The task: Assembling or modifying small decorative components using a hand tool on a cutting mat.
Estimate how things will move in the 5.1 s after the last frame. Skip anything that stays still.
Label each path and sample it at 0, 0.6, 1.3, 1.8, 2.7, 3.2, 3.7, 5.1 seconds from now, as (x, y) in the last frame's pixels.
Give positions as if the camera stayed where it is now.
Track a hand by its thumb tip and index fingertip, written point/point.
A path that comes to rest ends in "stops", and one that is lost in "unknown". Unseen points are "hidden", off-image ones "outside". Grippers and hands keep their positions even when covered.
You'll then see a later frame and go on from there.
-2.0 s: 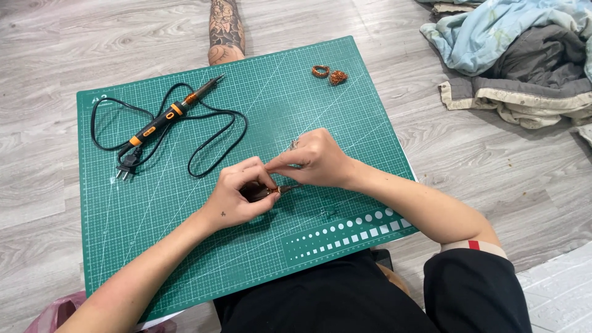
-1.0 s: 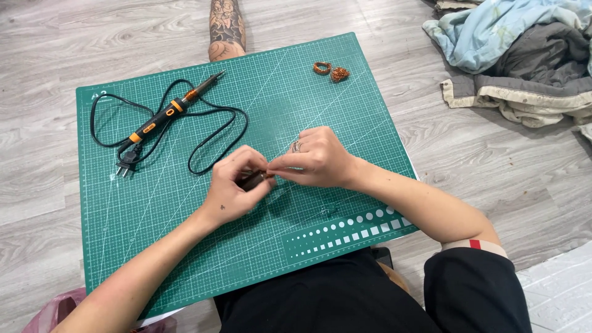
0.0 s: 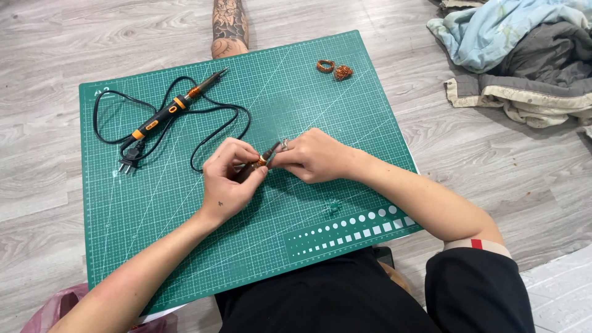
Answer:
brown-handled screwdriver with copper wire: (255, 165) (263, 182) (265, 182) (265, 181) (261, 178) (251, 161) (253, 163) (266, 181)
left hand: (262, 163)/(255, 159) (276, 181)/(271, 177) (276, 184)/(272, 178) (279, 181)/(276, 179) (276, 179)/(271, 168) (264, 161)/(253, 153) (265, 163)/(254, 154) (275, 191)/(273, 157)
right hand: (281, 162)/(274, 167) (275, 161)/(282, 157) (271, 154)/(288, 150) (272, 156)/(294, 156) (272, 159)/(296, 158) (277, 162)/(288, 163) (293, 156)/(277, 162) (267, 163)/(285, 153)

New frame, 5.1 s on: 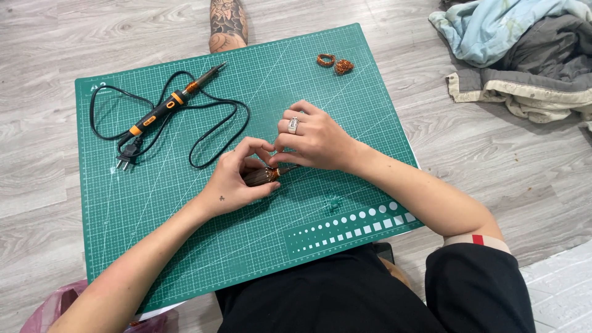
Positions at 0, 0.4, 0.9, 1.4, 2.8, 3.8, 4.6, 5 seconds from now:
brown-handled screwdriver with copper wire: (265, 176) (260, 173) (252, 161) (254, 168) (266, 180) (253, 160) (267, 183) (268, 186)
left hand: (274, 185)/(271, 151) (273, 178)/(271, 158) (263, 160)/(253, 145) (265, 171)/(257, 157) (273, 186)/(274, 173) (262, 159)/(252, 152) (279, 183)/(274, 178) (279, 188)/(276, 181)
right hand: (265, 157)/(284, 147) (268, 159)/(283, 153) (272, 159)/(272, 162) (273, 163)/(275, 160) (270, 161)/(287, 156) (278, 158)/(277, 161) (274, 164)/(288, 156) (271, 163)/(289, 157)

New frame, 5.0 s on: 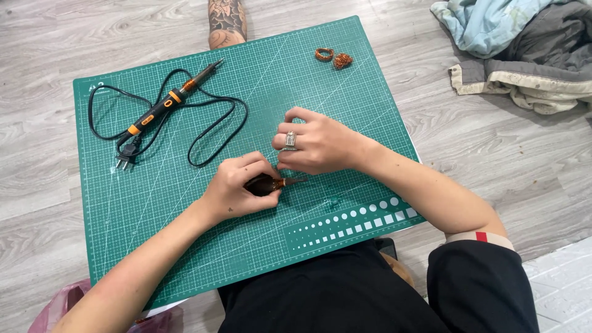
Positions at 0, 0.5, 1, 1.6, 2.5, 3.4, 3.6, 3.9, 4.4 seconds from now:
brown-handled screwdriver with copper wire: (267, 184) (267, 179) (266, 178) (260, 166) (257, 159) (248, 170) (245, 168) (246, 163) (254, 166)
left hand: (278, 186)/(275, 180) (281, 185)/(277, 168) (280, 186)/(275, 169) (271, 164)/(270, 158) (253, 160)/(266, 145) (264, 168)/(264, 157) (262, 162)/(261, 154) (257, 158)/(257, 147) (249, 159)/(273, 162)
right hand: (270, 161)/(288, 155) (270, 165)/(291, 159) (271, 166)/(293, 160) (277, 160)/(290, 155) (276, 151)/(279, 156) (275, 160)/(279, 161) (274, 160)/(279, 162) (273, 155)/(273, 155) (273, 159)/(273, 159)

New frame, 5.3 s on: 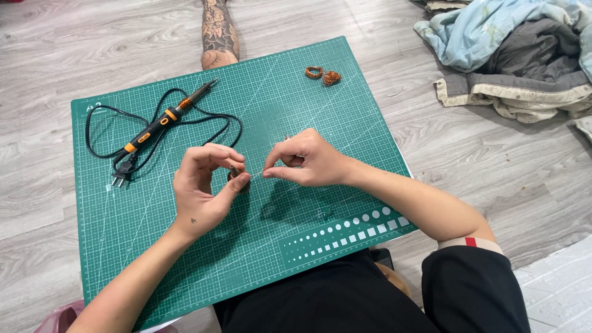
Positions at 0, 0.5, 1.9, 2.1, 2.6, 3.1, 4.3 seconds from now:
brown-handled screwdriver with copper wire: (237, 177) (248, 182) (246, 175) (247, 178) (248, 177) (238, 174) (252, 171)
left hand: (248, 171)/(227, 156) (244, 174)/(258, 167) (237, 166)/(253, 161) (248, 169)/(249, 165) (246, 170)/(253, 166) (255, 174)/(248, 161) (246, 166)/(257, 161)

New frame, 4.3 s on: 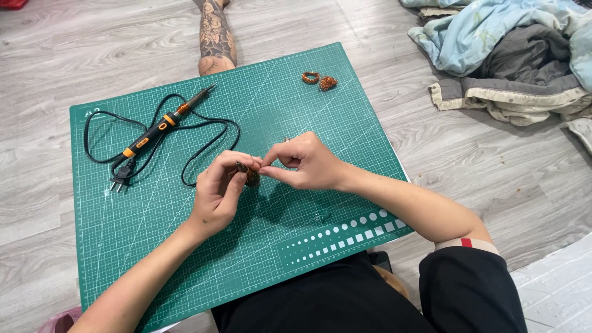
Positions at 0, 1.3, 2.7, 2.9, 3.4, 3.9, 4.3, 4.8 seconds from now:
brown-handled screwdriver with copper wire: (249, 174) (221, 165) (120, 149) (101, 145) (90, 146) (81, 155) (180, 167) (229, 169)
left hand: (243, 170)/(254, 164) (204, 148)/(234, 155) (79, 142)/(109, 133) (53, 136)/(90, 129) (42, 137)/(82, 129) (32, 152)/(68, 144) (155, 138)/(186, 151) (232, 167)/(238, 173)
right hand: (265, 169)/(263, 171) (256, 164)/(260, 170) (268, 178)/(279, 186) (280, 137)/(285, 147) (283, 133)/(289, 147) (289, 126)/(296, 139) (279, 125)/(268, 119) (250, 204)/(242, 176)

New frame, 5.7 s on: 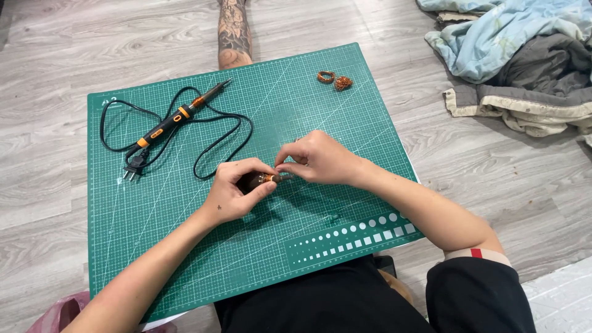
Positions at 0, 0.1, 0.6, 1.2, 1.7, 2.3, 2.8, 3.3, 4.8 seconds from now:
brown-handled screwdriver with copper wire: (263, 179) (263, 181) (265, 181) (254, 160) (253, 164) (261, 172) (251, 162) (243, 157) (263, 178)
left hand: (275, 184)/(274, 178) (278, 188)/(275, 179) (283, 187)/(280, 173) (267, 160)/(259, 156) (264, 162)/(257, 154) (273, 173)/(267, 166) (261, 159)/(259, 154) (251, 155)/(251, 148) (276, 181)/(276, 170)
right hand: (280, 168)/(280, 169) (280, 165)/(279, 165) (274, 160)/(283, 160) (275, 161)/(276, 165) (287, 158)/(274, 167) (285, 154)/(275, 155) (288, 154)/(283, 163) (279, 159)/(270, 163) (277, 156)/(281, 156)

